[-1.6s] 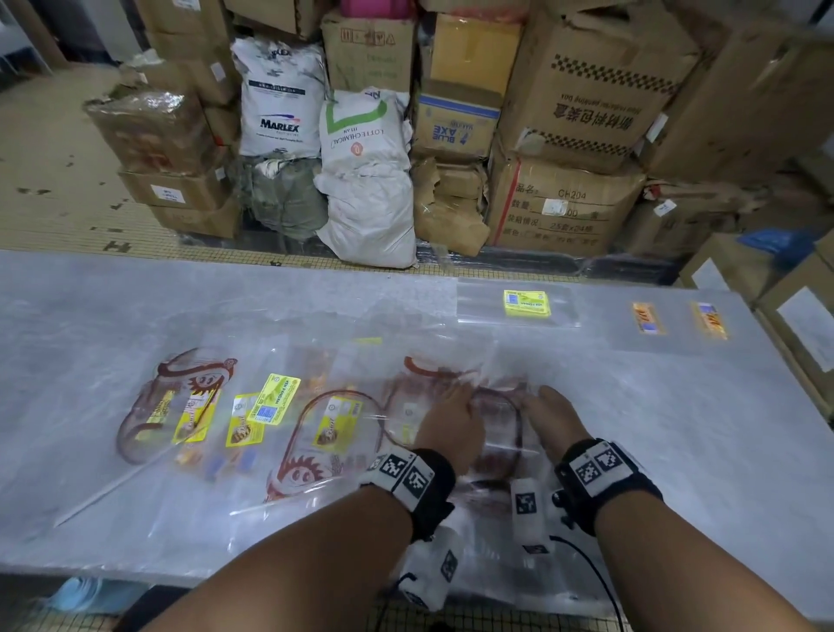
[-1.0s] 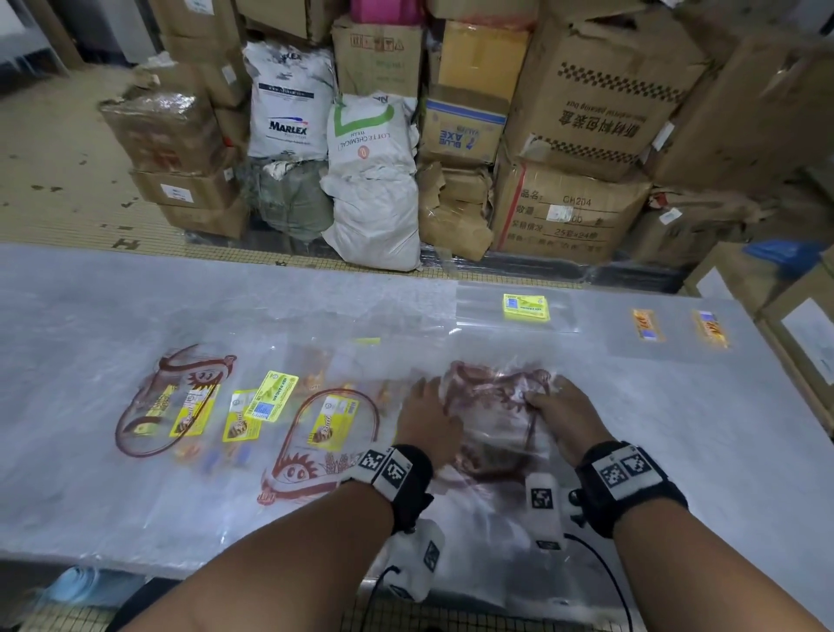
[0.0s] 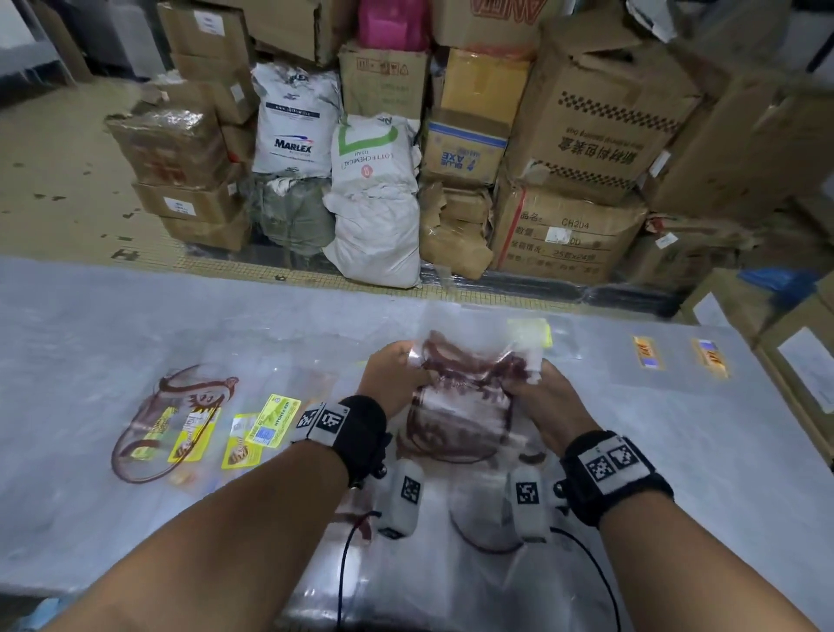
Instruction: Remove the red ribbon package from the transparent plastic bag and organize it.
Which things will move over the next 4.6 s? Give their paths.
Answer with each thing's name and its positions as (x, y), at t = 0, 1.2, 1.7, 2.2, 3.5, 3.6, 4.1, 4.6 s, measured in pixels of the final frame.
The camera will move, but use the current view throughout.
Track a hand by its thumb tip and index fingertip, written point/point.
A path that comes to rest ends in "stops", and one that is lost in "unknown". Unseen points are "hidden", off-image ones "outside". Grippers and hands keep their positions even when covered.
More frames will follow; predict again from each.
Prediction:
stack of red-printed clear bags: (463, 404) (639, 420) (777, 501) (782, 503) (795, 516) (795, 515) (796, 518) (771, 497)
left hand: (435, 377)/(429, 367) (610, 412)/(591, 420) (738, 512)/(718, 506) (772, 517)/(745, 511) (764, 529)/(737, 448) (760, 533)/(738, 451) (763, 507)/(737, 446) (677, 444)/(652, 407)
right hand: (504, 383)/(505, 370) (657, 401)/(652, 399) (803, 461)/(802, 450) (828, 477)/(826, 456) (813, 493)/(812, 470) (798, 499)/(798, 462) (795, 497)/(796, 457) (717, 428)/(718, 398)

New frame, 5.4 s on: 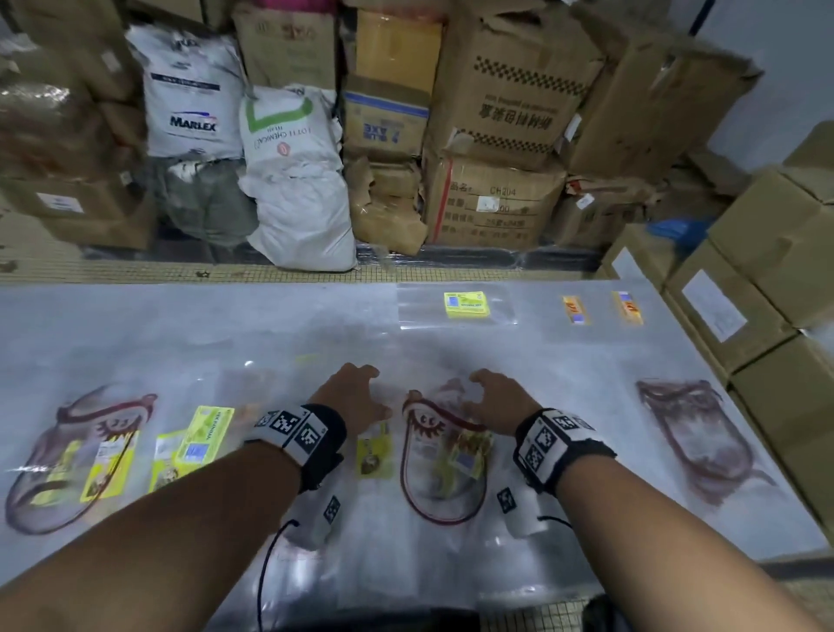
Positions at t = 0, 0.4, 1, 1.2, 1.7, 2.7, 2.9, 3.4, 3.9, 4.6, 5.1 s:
clear bag with red ribbon print: (444, 463) (444, 463) (462, 447) (460, 432) (412, 420) (377, 420) (381, 422) (353, 383) (344, 388) (347, 388) (348, 414)
clear bag with red ribbon print: (265, 448) (265, 448) (265, 448) (265, 448) (272, 436) (289, 410) (301, 404) (341, 396) (354, 393) (361, 390) (359, 412)
left hand: (392, 409)/(374, 367) (391, 421)/(373, 386) (408, 404)/(381, 379) (413, 382)/(375, 367) (364, 379)/(357, 366) (247, 357)/(262, 353) (265, 351)/(280, 345) (303, 332)/(318, 326) (317, 330)/(327, 321) (312, 349)/(323, 363) (314, 376)/(304, 352)
right hand: (461, 403)/(473, 376) (470, 412)/(489, 400) (480, 398)/(480, 377) (480, 382)/(473, 368) (425, 356)/(429, 330) (421, 363)/(409, 345) (423, 365)/(409, 347) (382, 337)/(369, 325) (352, 327)/(353, 324) (391, 342)/(392, 324) (385, 355)/(388, 344)

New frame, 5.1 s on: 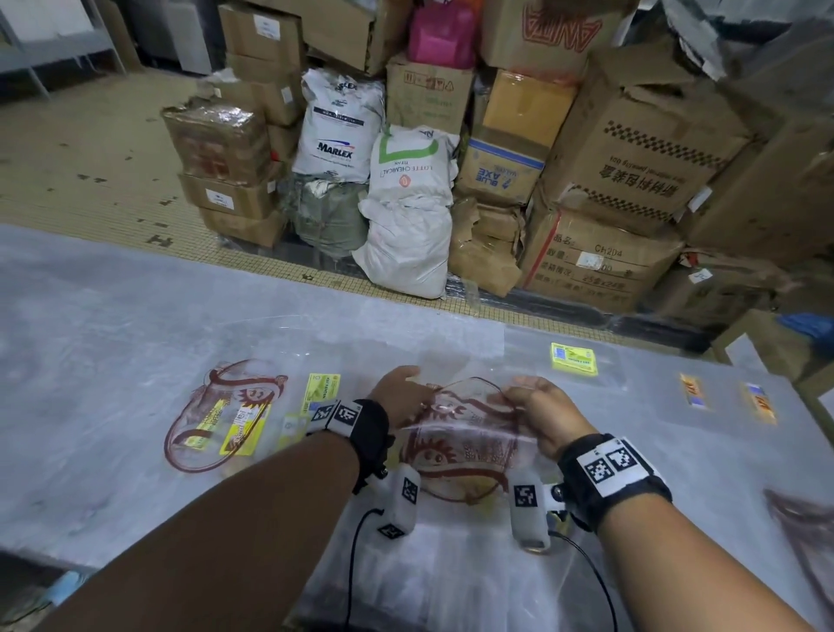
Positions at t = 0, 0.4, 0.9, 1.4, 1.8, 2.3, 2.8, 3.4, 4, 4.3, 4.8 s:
clear bag with red ribbon print: (463, 440) (454, 433) (439, 432) (424, 423) (431, 428) (461, 450) (469, 450) (476, 448) (484, 437) (473, 432) (414, 412)
clear bag with red ribbon print: (460, 440) (450, 435) (434, 433) (416, 426) (424, 430) (458, 454) (468, 455) (478, 455) (487, 442) (476, 437) (416, 416)
clear bag with red ribbon print: (222, 420) (222, 420) (188, 410) (224, 398) (404, 417) (458, 447) (473, 442) (479, 439) (487, 430) (476, 424) (416, 410)
left hand: (431, 396)/(421, 371) (354, 392)/(351, 371) (251, 392)/(224, 378) (262, 369)/(266, 360) (411, 378)/(412, 365) (454, 409)/(448, 400) (440, 407)/(424, 397) (452, 411)/(441, 418) (446, 439)/(451, 423) (434, 428)/(429, 412) (382, 413)/(381, 397)
right hand: (503, 393)/(505, 382) (491, 420)/(484, 393) (467, 407)/(471, 391) (462, 393)/(453, 370) (450, 390)/(444, 373) (491, 420)/(480, 400) (522, 421)/(509, 410) (513, 438)/(521, 435) (535, 452)/(525, 419) (517, 446)/(516, 432) (530, 447)/(533, 434)

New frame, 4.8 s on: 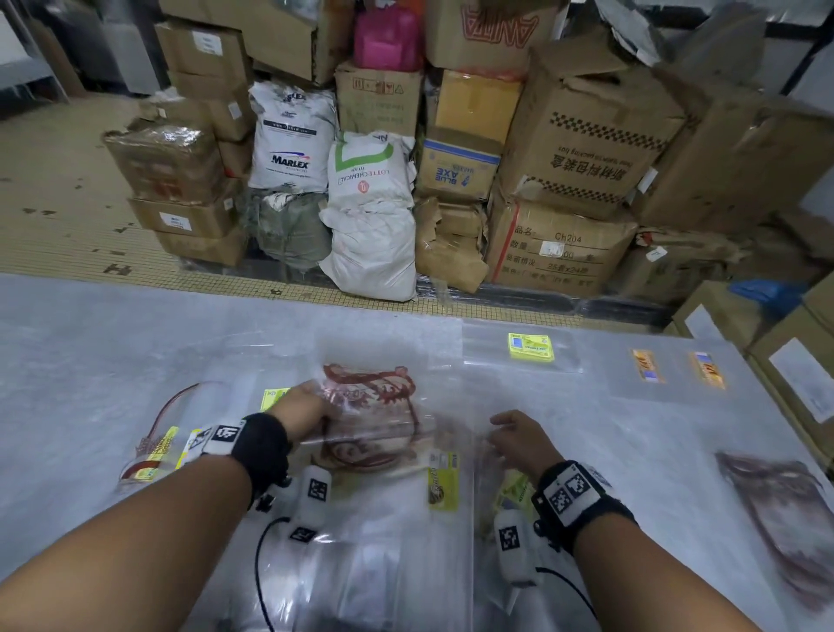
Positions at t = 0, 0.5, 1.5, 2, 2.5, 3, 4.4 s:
clear bag with red ribbon print: (369, 417) (280, 413) (335, 388) (352, 397) (414, 402) (484, 398) (783, 505)
clear bag with red ribbon print: (369, 421) (281, 417) (335, 391) (352, 400) (413, 405) (483, 400) (783, 508)
clear bag with red ribbon print: (369, 414) (280, 410) (335, 386) (352, 395) (414, 400) (484, 395) (784, 503)
left hand: (335, 422)/(333, 406) (243, 419)/(235, 386) (302, 397)/(309, 371) (323, 403)/(331, 375) (382, 400)/(384, 378) (455, 389)/(472, 360) (721, 482)/(709, 454)
right hand: (487, 438)/(490, 425) (455, 440)/(484, 436) (504, 464)/(531, 450) (527, 453)/(547, 448) (502, 403)/(501, 424) (529, 364)/(543, 376) (832, 526)/(832, 511)

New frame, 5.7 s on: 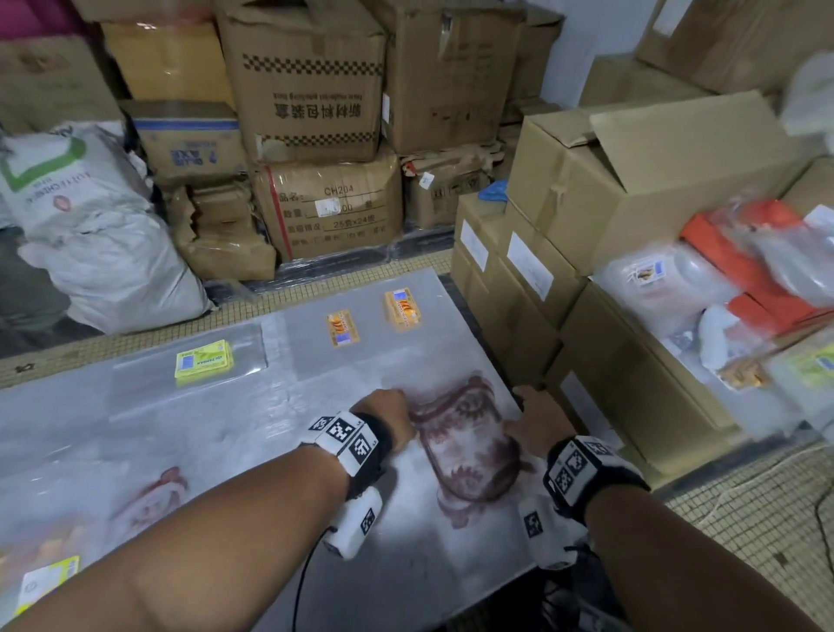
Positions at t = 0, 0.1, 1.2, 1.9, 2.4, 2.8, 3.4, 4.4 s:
left hand: (406, 422)/(399, 412) (418, 411)/(408, 382) (430, 413)/(426, 371) (429, 399)/(429, 368) (424, 396)/(423, 369) (425, 395)/(424, 368) (436, 395)/(443, 358) (447, 441)/(474, 388)
right hand: (501, 422)/(515, 390) (500, 427)/(518, 396) (509, 453)/(549, 440) (539, 485)/(589, 515) (540, 499)/(587, 518) (542, 517)/(594, 530) (566, 525)/(600, 530) (483, 477)/(522, 438)

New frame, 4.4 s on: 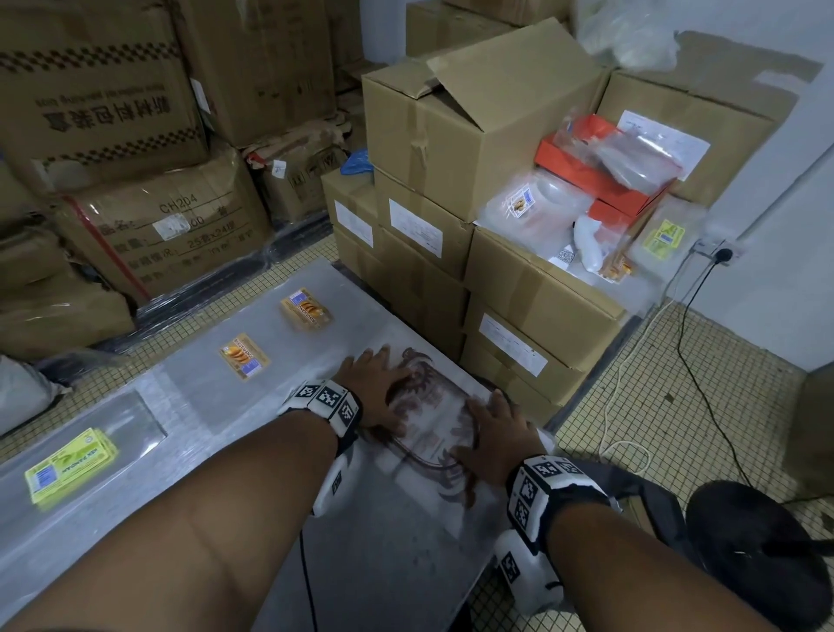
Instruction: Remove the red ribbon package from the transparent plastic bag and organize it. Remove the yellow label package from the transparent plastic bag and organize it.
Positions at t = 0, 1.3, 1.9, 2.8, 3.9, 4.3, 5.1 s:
clear bag with red ribbon print: (427, 420) (428, 378) (428, 378) (428, 378) hidden hidden hidden
clear bag with red ribbon print: (427, 420) (428, 378) (428, 378) (428, 378) hidden hidden hidden
clear bag with red ribbon print: (427, 420) (428, 378) (428, 378) (428, 378) hidden hidden hidden
left hand: (404, 427)/(410, 364) (254, 479)/(249, 472) outside outside outside outside outside
right hand: (450, 446)/(471, 393) (316, 430)/(328, 427) outside outside outside outside outside

